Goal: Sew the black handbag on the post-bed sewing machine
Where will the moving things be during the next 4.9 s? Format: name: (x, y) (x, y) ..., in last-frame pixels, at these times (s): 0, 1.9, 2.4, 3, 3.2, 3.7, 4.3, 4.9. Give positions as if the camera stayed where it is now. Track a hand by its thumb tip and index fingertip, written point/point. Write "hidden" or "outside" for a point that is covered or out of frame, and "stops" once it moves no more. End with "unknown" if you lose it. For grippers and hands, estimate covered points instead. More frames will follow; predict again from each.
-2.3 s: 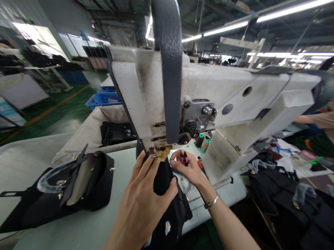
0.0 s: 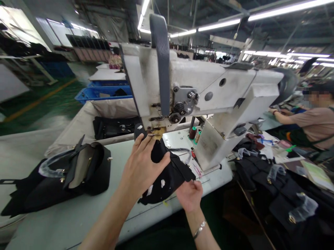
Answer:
black handbag: (166, 175) (161, 164) (160, 161) (158, 156) (158, 154) (158, 151) (155, 158) (150, 153)
left hand: (167, 152)/(158, 137) (166, 171)/(158, 143) (165, 162)/(157, 140) (164, 154)/(158, 139) (163, 150)/(158, 142) (159, 143)/(159, 140) (156, 149)/(155, 144) (148, 151)/(152, 144)
right hand: (189, 178)/(184, 175) (168, 174)/(159, 174) (166, 169)/(154, 165) (164, 163)/(153, 160) (164, 161)/(154, 157) (162, 157)/(155, 154) (166, 170)/(159, 180) (158, 148)/(164, 144)

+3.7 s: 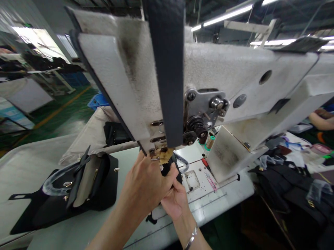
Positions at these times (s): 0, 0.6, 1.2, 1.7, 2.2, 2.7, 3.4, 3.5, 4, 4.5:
black handbag: (167, 169) (164, 179) (157, 179) (158, 179) (158, 176) (158, 180) (150, 180) (150, 182) (154, 181) (150, 168)
left hand: (168, 163)/(167, 156) (164, 174)/(163, 164) (154, 177)/(159, 165) (145, 185)/(162, 178) (139, 187)/(166, 175) (142, 182)/(165, 172) (147, 170)/(157, 166) (148, 174)/(158, 168) (139, 180)/(159, 172) (142, 188)/(166, 172)
right hand: (172, 176)/(164, 169) (177, 192)/(169, 203) (166, 171)/(174, 162) (168, 176)/(173, 163) (167, 175)/(171, 163) (166, 172)/(171, 160) (159, 171)/(169, 157) (159, 169)/(170, 157) (163, 176)/(172, 160) (166, 172)/(171, 157)

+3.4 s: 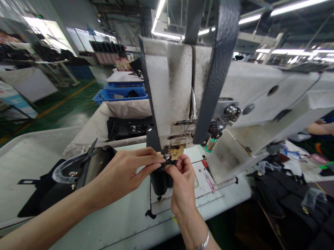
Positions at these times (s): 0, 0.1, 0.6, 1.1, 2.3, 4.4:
black handbag: (159, 174) (159, 176) (162, 175) (159, 163) (148, 165) (147, 171)
left hand: (157, 164)/(166, 161) (158, 168)/(166, 163) (149, 173)/(167, 167) (152, 180)/(174, 168) (153, 163)/(162, 150) (150, 175)/(162, 155)
right hand: (167, 166)/(176, 154) (167, 164)/(176, 154) (171, 171)/(178, 158) (174, 167)/(178, 155) (168, 164)/(175, 159) (172, 167)/(177, 154)

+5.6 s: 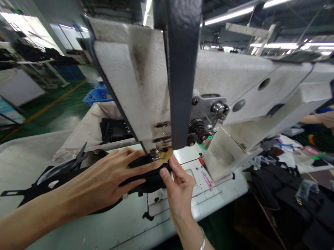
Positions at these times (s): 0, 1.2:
black handbag: (137, 175) (144, 193)
left hand: (140, 174)/(160, 166) (145, 188)/(161, 165)

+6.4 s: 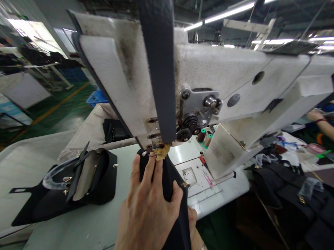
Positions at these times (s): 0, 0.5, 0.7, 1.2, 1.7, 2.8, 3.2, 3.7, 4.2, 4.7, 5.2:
black handbag: (170, 198) (165, 218) (165, 227) (170, 195) (168, 185) (167, 174) (164, 172) (165, 169) (165, 167) (158, 177) (155, 180)
left hand: (172, 180)/(160, 157) (170, 171)/(159, 150) (174, 179)/(162, 153) (175, 203)/(164, 166) (175, 189)/(164, 157) (170, 164)/(164, 151) (168, 159)/(166, 156) (169, 164)/(165, 155) (169, 165)/(164, 154) (164, 173)/(161, 157) (151, 178)/(158, 166)

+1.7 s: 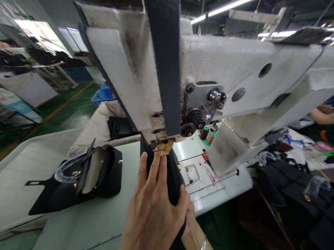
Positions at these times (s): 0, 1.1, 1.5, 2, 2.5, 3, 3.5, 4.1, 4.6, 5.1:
black handbag: (171, 181) (170, 170) (168, 168) (168, 165) (169, 163) (162, 172) (160, 175) (156, 168) (155, 168) (158, 174)
left hand: (178, 184)/(168, 153) (174, 160)/(168, 148) (171, 155)/(170, 152) (172, 160)/(169, 152) (172, 161)/(168, 150) (168, 168)/(165, 153) (155, 173)/(162, 162) (150, 180)/(165, 171) (139, 185)/(169, 172) (141, 178)/(167, 166)
right hand: (180, 197)/(174, 191) (176, 177)/(167, 170) (173, 172)/(164, 167) (174, 167)/(166, 164) (175, 167)/(171, 159) (182, 164)/(185, 163) (168, 166)/(173, 161) (165, 171)/(174, 162) (168, 176)/(174, 160) (167, 166)/(173, 156)

